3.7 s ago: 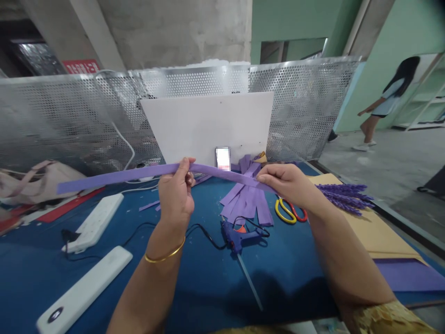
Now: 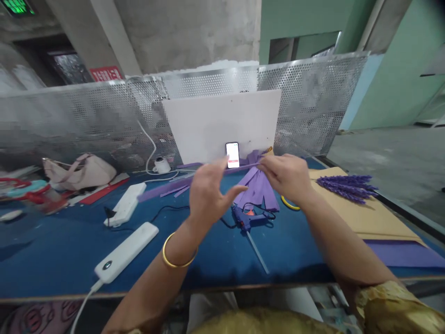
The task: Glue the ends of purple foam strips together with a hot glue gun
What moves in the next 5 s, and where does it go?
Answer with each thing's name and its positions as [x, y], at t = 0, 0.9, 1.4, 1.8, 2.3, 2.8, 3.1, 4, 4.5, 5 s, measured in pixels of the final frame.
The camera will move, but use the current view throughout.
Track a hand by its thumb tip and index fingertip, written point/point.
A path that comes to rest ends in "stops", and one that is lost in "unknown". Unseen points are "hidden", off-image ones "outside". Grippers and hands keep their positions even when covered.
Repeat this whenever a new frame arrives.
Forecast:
long folded purple foam strip: [198, 177] [187, 185] [181, 189] stops
long wide purple foam strip: hidden [250, 175] [250, 175] [251, 173] [252, 190] [265, 204] [246, 190] [219, 167] [224, 165] [216, 173]
small tan paper cone: [270, 151] [270, 151] [270, 151] [270, 151] [260, 164] [252, 178] [258, 172] [304, 150] [305, 166] [305, 166]
left hand: [234, 180]/[225, 161] [199, 175]/[196, 178] [228, 177]/[226, 175] [249, 180]/[245, 179] [256, 179]/[256, 182] [274, 204]/[270, 207] [249, 188]/[247, 187] [220, 173]/[219, 165] [224, 174]/[223, 167] [222, 178]/[218, 175]
right hand: [260, 166]/[264, 173] [279, 196]/[283, 199] [278, 198]/[282, 201] [278, 200]/[281, 202] [277, 197]/[279, 201] [259, 187]/[258, 192] [260, 173]/[257, 178] [302, 164]/[307, 162] [273, 178]/[273, 176] [233, 199]/[227, 205]

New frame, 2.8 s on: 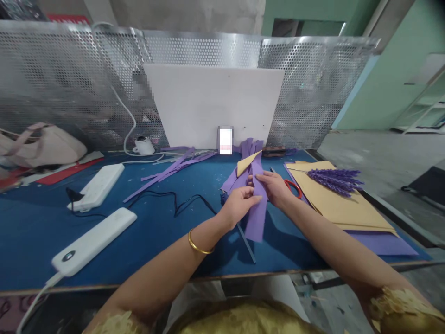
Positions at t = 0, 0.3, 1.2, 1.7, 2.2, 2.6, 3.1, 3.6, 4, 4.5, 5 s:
long wide purple foam strip: [258, 193] [239, 177] [210, 149] [217, 148] [207, 155] [191, 149] [191, 152] [186, 154] [224, 165] [245, 187] [236, 181]
blue hot glue gun: [226, 197] [226, 197] [226, 197] [226, 197] [226, 197] [226, 197] [230, 205] [249, 177] [266, 173] [280, 167] [277, 164]
small tan paper cone: [246, 164] [252, 159] [298, 141] [303, 156] stops
left hand: [268, 194]/[262, 196] [243, 176]/[239, 174] [210, 157]/[211, 147] [215, 158]/[215, 150] [212, 163]/[208, 159] [194, 156]/[192, 151] [194, 155]/[193, 150] [189, 154]/[188, 148] [230, 174]/[227, 169] [245, 195]/[249, 189] [232, 186]/[240, 177]
right hand: [252, 175]/[251, 180] [254, 161]/[250, 166] [295, 156]/[300, 154] [266, 167]/[266, 165] [225, 186]/[216, 193] [254, 184]/[254, 182] [251, 210]/[240, 204] [247, 191]/[245, 182] [254, 177]/[259, 177] [262, 168]/[271, 169] [259, 171]/[263, 170]

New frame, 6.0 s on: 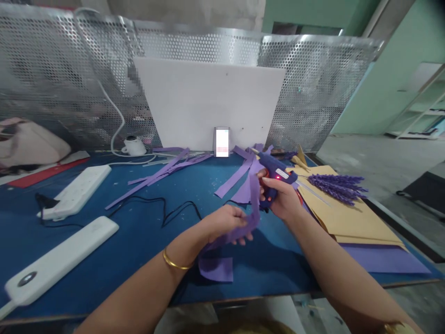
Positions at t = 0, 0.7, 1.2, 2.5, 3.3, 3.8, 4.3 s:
long wide purple foam strip: [249, 225] [217, 250] [210, 233] stops
blue hot glue gun: [275, 171] [255, 185] [247, 195] [244, 196] [247, 193] [248, 193] [252, 191]
left hand: [248, 224]/[247, 227] [235, 219]/[235, 224] [229, 187]/[227, 188] [229, 188]/[225, 191] unknown
right hand: [262, 179]/[260, 177] [246, 192]/[243, 195] [235, 199]/[234, 203] [231, 201]/[232, 206] [237, 197]/[235, 200] [243, 194]/[241, 197] [244, 193]/[241, 197]

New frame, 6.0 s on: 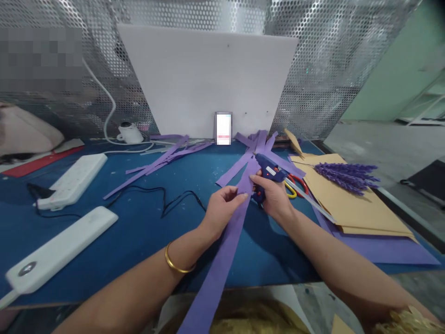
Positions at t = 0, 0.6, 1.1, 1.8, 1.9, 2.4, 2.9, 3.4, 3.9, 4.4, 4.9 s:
long wide purple foam strip: [230, 237] [238, 241] [241, 242] [240, 242] [240, 241] [232, 242] stops
blue hot glue gun: [268, 171] [267, 172] [255, 177] [259, 175] [260, 174] [257, 190] [254, 193] stops
left hand: [250, 195]/[246, 196] [255, 201]/[252, 202] [242, 186]/[234, 192] [241, 185]/[239, 189] [241, 185]/[239, 188] [225, 173]/[223, 173] [226, 176]/[227, 177] [227, 176]/[228, 177] [227, 176]/[228, 176] stops
right hand: [250, 176]/[258, 176] [248, 180]/[256, 178] [241, 186]/[245, 187] [242, 183]/[247, 187] [242, 182]/[247, 188] [242, 192]/[247, 196] [239, 197]/[249, 202] stops

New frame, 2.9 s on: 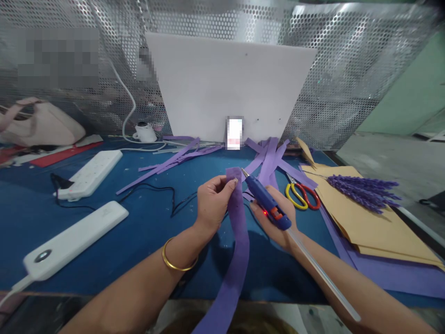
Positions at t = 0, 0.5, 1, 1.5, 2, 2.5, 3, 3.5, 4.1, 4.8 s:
blue hot glue gun: [266, 201] [265, 200] [265, 200] [265, 200] [264, 200] [263, 200] [262, 201] [261, 202] [260, 203] [258, 204]
left hand: [238, 181]/[239, 182] [239, 181]/[240, 182] [239, 181]/[240, 181] [239, 180]/[239, 180] [238, 180]/[238, 178] [237, 178]/[237, 177] [237, 177]/[235, 176] [234, 176]/[234, 174] [232, 175]/[232, 174] [229, 172]/[228, 172]

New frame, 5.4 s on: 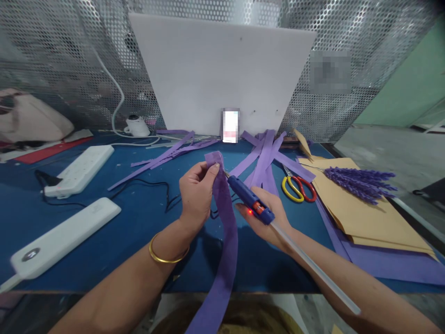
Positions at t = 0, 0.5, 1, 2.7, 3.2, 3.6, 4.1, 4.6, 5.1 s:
long wide purple foam strip: [229, 246] [228, 246] [227, 247] [226, 249] [277, 255] [298, 171] [268, 180] [271, 185] [274, 179]
blue hot glue gun: [251, 199] [250, 200] [252, 192] [256, 220] stops
left hand: [220, 165]/[220, 164] [220, 164]/[219, 164] [218, 162]/[215, 162] [223, 166]/[216, 167] [219, 162]/[212, 165] [225, 168]/[216, 171] [232, 178]/[227, 180] [240, 186]/[236, 184] [231, 179]/[234, 178]
right hand: [240, 205]/[254, 211] [238, 206]/[253, 212] [239, 199]/[250, 203] [267, 207]/[249, 208] [246, 215]/[234, 206] [292, 157]/[278, 165] [345, 144]/[358, 142] [248, 188]/[247, 188] [255, 180]/[253, 183]

